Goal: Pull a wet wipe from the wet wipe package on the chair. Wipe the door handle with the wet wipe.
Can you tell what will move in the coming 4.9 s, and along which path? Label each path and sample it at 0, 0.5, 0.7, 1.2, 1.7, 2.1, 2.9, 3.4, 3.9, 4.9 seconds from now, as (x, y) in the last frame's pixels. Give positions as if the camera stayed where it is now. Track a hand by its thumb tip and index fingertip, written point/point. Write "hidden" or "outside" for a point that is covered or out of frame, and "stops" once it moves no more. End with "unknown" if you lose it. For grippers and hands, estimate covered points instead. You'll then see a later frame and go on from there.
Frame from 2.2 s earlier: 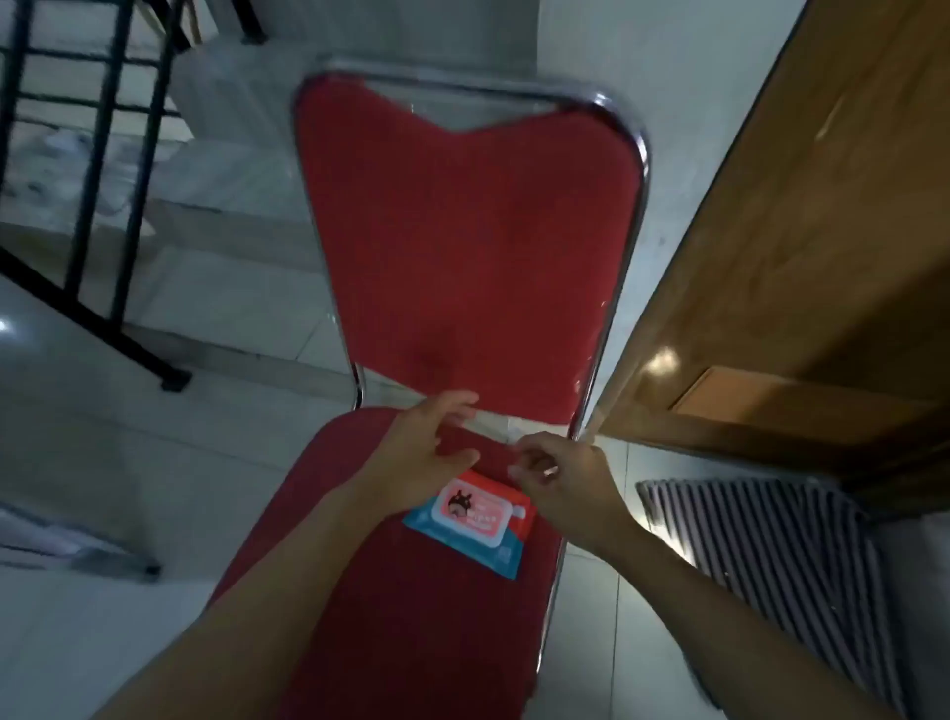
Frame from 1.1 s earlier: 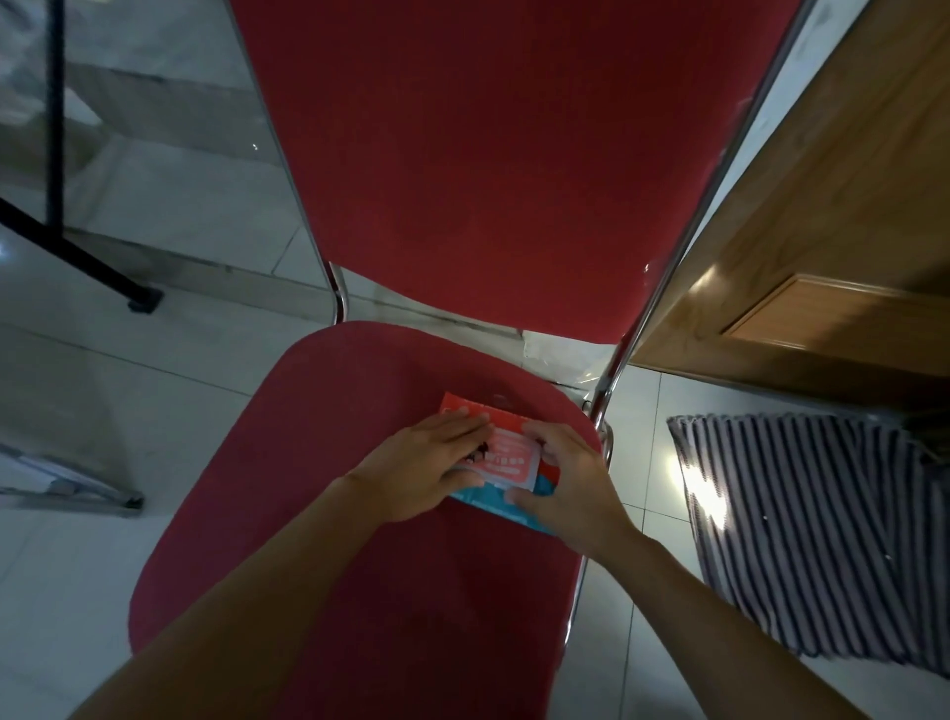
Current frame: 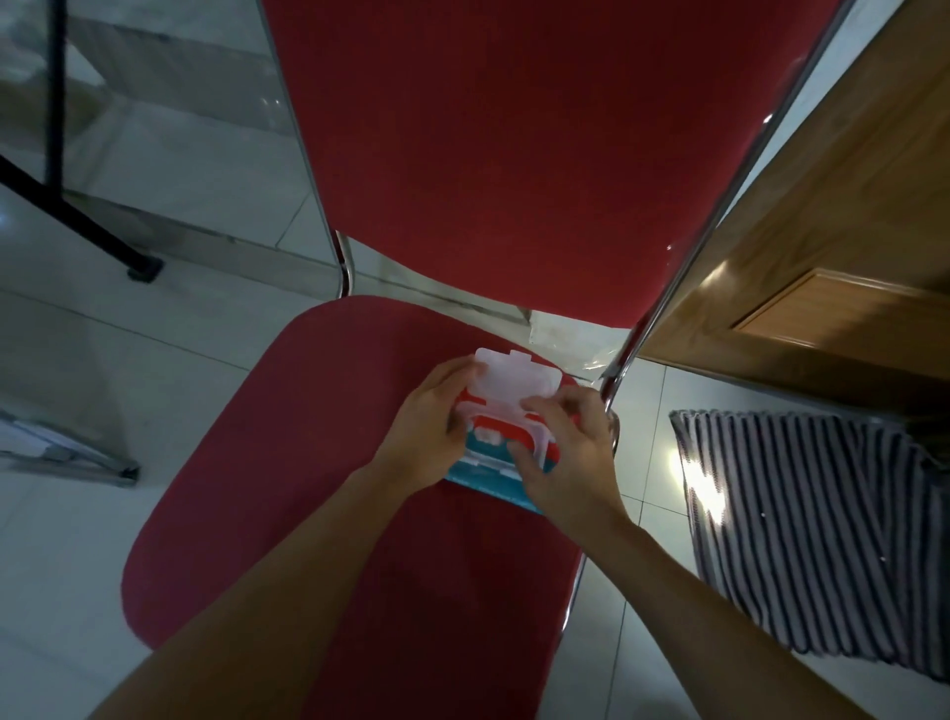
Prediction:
red and blue wet wipe package: (500, 445) (487, 452) (505, 458) (516, 451) (512, 451) (512, 449) (527, 456) hidden hidden hidden
white wet wipe: hidden (485, 432) (496, 422) (579, 445) (568, 491) (561, 502) (755, 450) hidden hidden hidden
left hand: (454, 411)/(479, 359) (452, 410)/(475, 364) (452, 411)/(477, 367) (498, 426)/(471, 372) (458, 418)/(446, 365) (483, 438)/(473, 410) (724, 391)/(737, 407) unknown
right hand: (509, 443)/(520, 399) (499, 421)/(490, 419) (519, 394)/(502, 421) (575, 393)/(568, 382) (558, 444)/(530, 438) (550, 458)/(520, 445) (769, 410)/(747, 399) unknown

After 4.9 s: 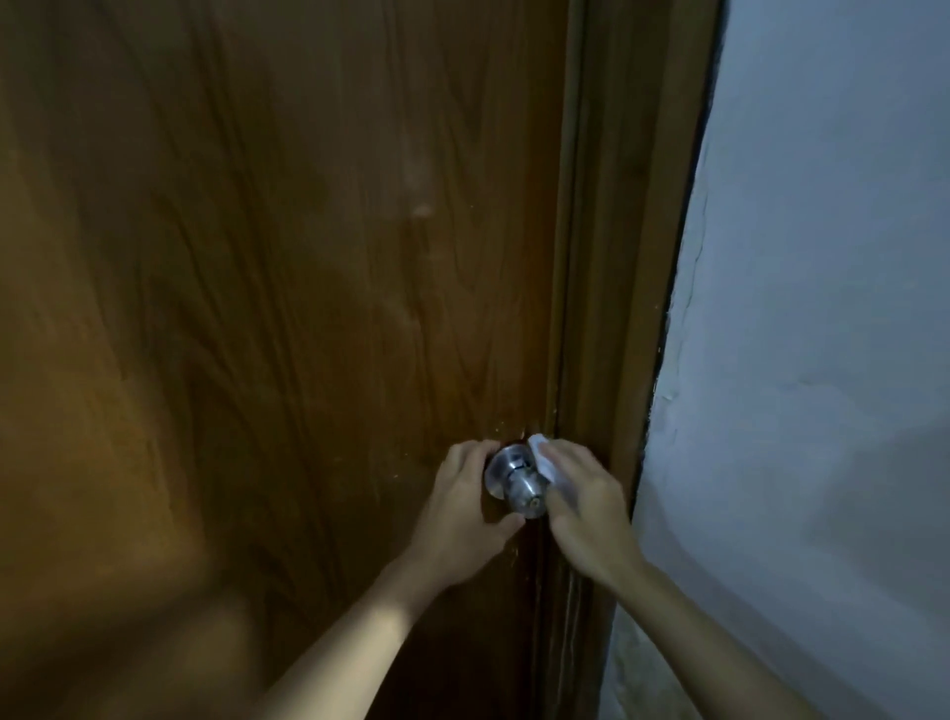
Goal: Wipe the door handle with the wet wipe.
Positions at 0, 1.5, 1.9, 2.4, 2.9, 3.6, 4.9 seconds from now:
white wet wipe: (545, 459) (529, 486) (523, 481) (547, 532) (542, 482) (527, 476) (529, 536)
left hand: (525, 508)/(503, 432) (535, 501)/(506, 434) (534, 503)/(507, 436) (541, 504)/(506, 434) (548, 502)/(509, 434) (548, 506)/(508, 435) (536, 535)/(535, 502)
right hand: (548, 476)/(536, 433) (545, 536)/(534, 489) (540, 513)/(531, 461) (538, 504)/(530, 488) (545, 522)/(544, 463) (539, 497)/(522, 456) (535, 535)/(516, 536)

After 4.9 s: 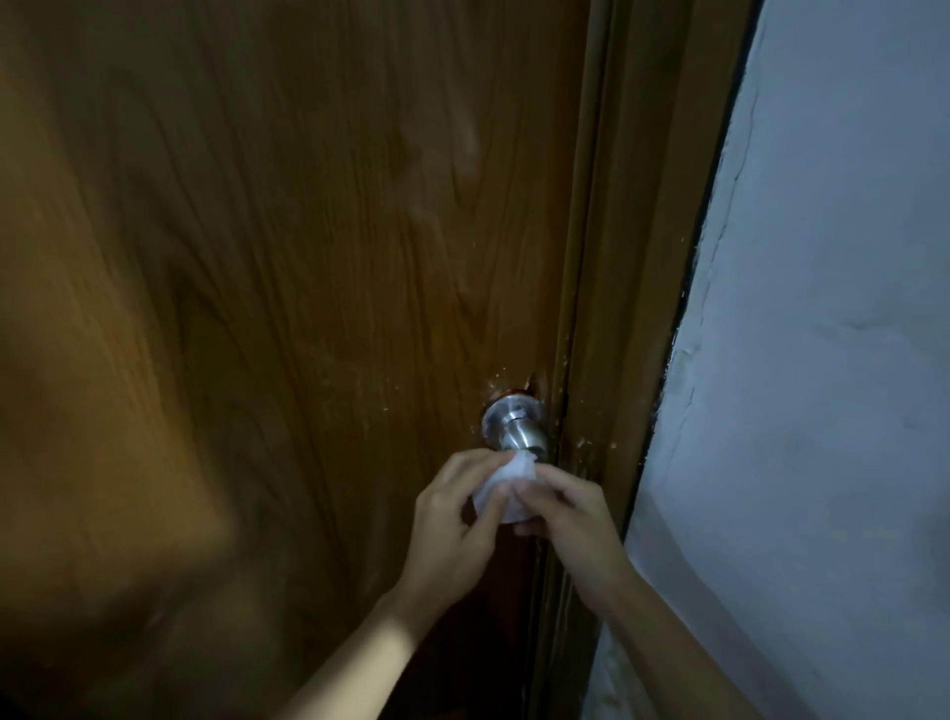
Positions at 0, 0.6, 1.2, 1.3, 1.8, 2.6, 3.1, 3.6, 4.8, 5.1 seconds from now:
white wet wipe: (508, 484) (535, 445) (527, 456) (524, 460) (531, 447) (522, 477) (542, 450) (549, 468) (499, 425) (497, 423)
left hand: (512, 482)/(521, 450) (527, 448)/(524, 423) (516, 455)/(511, 441) (515, 461)/(524, 471) (518, 449)/(516, 429) (525, 473)/(534, 450) (525, 488)/(531, 433) (521, 500)/(560, 465) (488, 427)/(490, 415) (480, 428)/(483, 419)
right hand: (517, 484)/(494, 482) (525, 467)/(533, 402) (522, 472)/(534, 407) (517, 469)/(534, 407) (529, 466)/(529, 412) (548, 475)/(528, 415) (546, 470)/(529, 417) (575, 502)/(567, 436) (507, 449)/(527, 425) (506, 448)/(529, 428)

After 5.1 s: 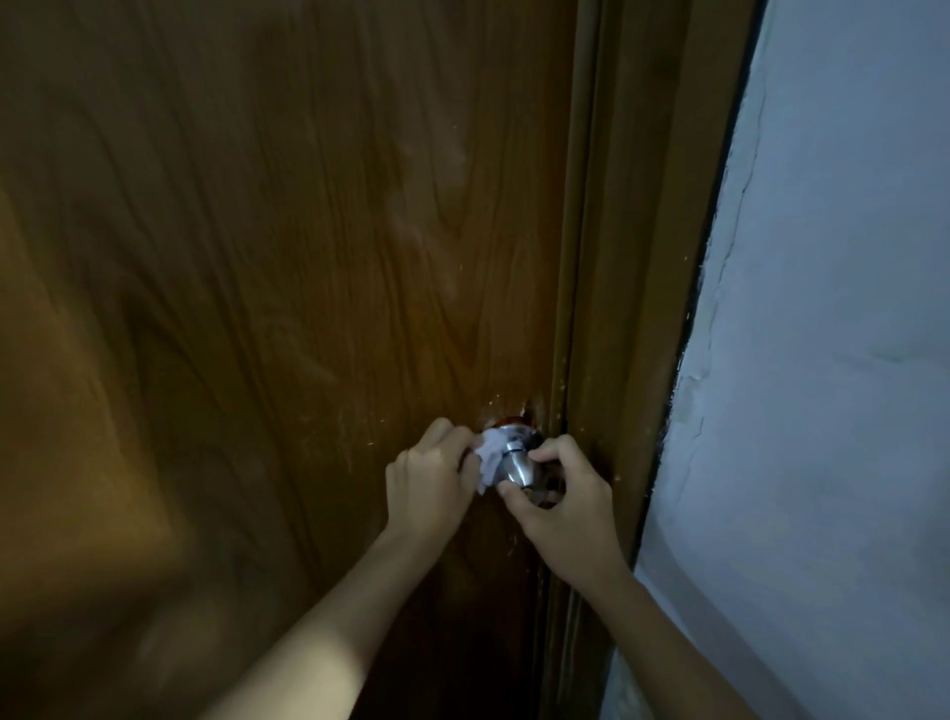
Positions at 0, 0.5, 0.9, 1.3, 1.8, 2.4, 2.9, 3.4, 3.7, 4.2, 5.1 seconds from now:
white wet wipe: (491, 454) (486, 448) (492, 476) (486, 470) (478, 430) (523, 424) (521, 420) (536, 435) (541, 440) (541, 439) (544, 447)
left hand: (473, 460)/(476, 450) (469, 460)/(472, 452) (480, 491)/(482, 489) (471, 484)/(471, 479) (453, 437)/(456, 434) (529, 491)/(485, 416) (539, 484)/(493, 403) (532, 476)/(499, 405) (522, 477)/(499, 409) (522, 477)/(499, 409) (533, 490)/(501, 413)
right hand: (501, 483)/(526, 461) (502, 484)/(527, 461) (503, 486)/(528, 464) (501, 489)/(527, 460) (503, 487)/(527, 459) (539, 427)/(529, 400) (528, 413)/(524, 412) (523, 455)/(526, 417) (518, 457)/(537, 419) (513, 462)/(537, 413) (539, 443)/(522, 444)

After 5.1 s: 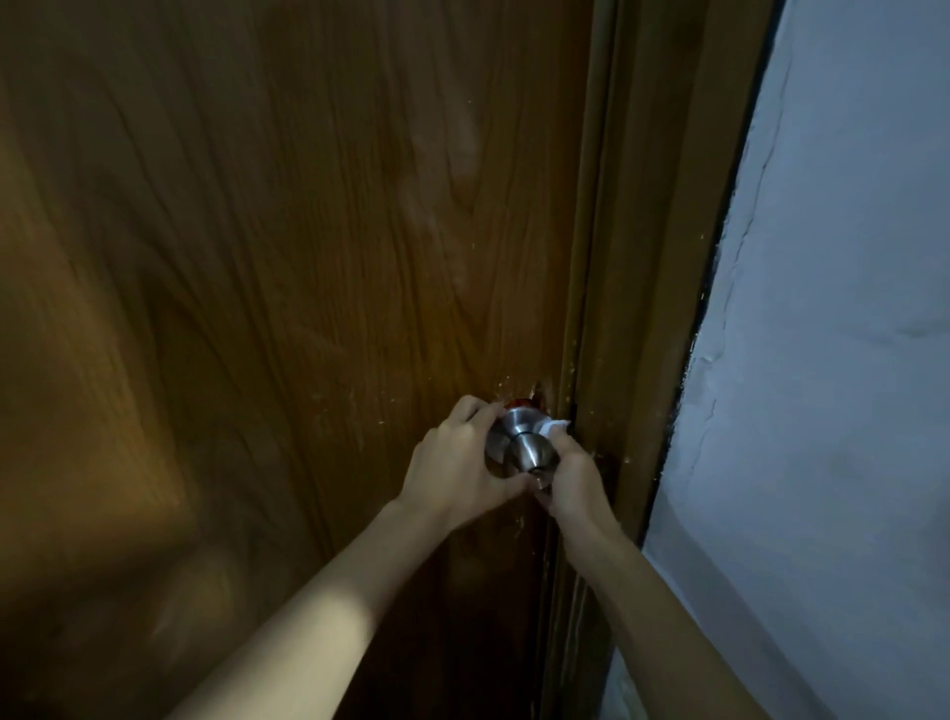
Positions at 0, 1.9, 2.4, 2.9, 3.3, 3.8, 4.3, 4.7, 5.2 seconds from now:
white wet wipe: (552, 429) hidden hidden (522, 413) (535, 414) (504, 420) (495, 435) hidden hidden
right hand: (547, 425)/(530, 427) (549, 422)/(509, 435) (544, 425)/(510, 439) (537, 431)/(516, 436) (539, 432)/(512, 436) (540, 435)/(515, 443) (551, 437)/(525, 437) (555, 433)/(547, 410) (536, 427)/(522, 385)

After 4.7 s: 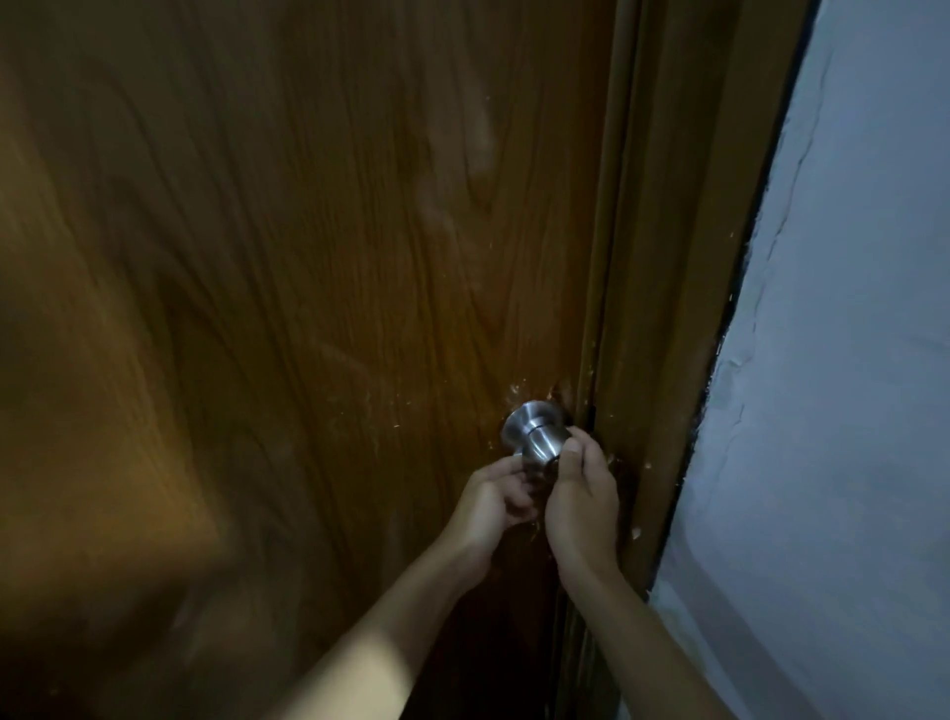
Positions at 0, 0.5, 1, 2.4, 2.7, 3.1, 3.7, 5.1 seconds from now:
white wet wipe: hidden hidden hidden (566, 419) (571, 431) (556, 465) (532, 517) (538, 447)
left hand: (533, 500)/(559, 463) (507, 479)/(533, 461) (515, 425)/(525, 455) (518, 439)/(533, 462) (517, 440)/(535, 463) (517, 444)/(547, 463) (516, 513)/(533, 507) (488, 406)/(495, 411)
right hand: (574, 437)/(565, 414) (555, 432)/(539, 388) (537, 435)/(534, 373) (536, 457)/(563, 401) (536, 460)/(558, 417) (538, 476)/(551, 439) (542, 531)/(533, 509) (567, 452)/(565, 420)

